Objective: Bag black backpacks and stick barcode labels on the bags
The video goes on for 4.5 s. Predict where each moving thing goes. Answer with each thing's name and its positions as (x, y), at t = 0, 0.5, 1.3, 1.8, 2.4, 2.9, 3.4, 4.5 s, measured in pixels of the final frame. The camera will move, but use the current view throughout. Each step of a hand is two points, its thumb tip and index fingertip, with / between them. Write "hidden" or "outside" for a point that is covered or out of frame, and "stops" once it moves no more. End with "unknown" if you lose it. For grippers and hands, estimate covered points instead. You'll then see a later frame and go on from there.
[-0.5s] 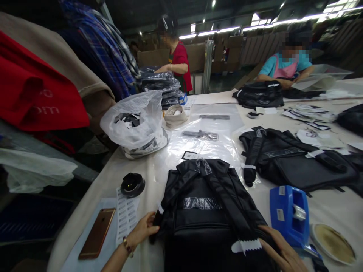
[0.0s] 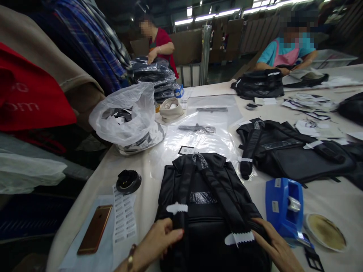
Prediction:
black backpack: (204, 212) (208, 212) (206, 203) (203, 194) (196, 179) (195, 174) (195, 175) (196, 177)
black and white hang tag: (187, 150) (187, 150) (187, 150) (187, 150) (187, 150) (187, 151) (180, 149) (199, 135)
left hand: (177, 228)/(171, 234) (173, 221)/(171, 210) (171, 217)/(184, 207) (183, 191)/(192, 179) (211, 182)/(206, 167) (208, 174)/(207, 167) (210, 174)/(207, 167) (214, 183)/(207, 167)
right hand: (255, 231)/(251, 221) (249, 223)/(246, 217) (225, 216)/(221, 201) (214, 208)/(215, 195) (208, 157)/(206, 155) (201, 152)/(192, 146) (191, 149)/(180, 147) (202, 134)/(201, 137)

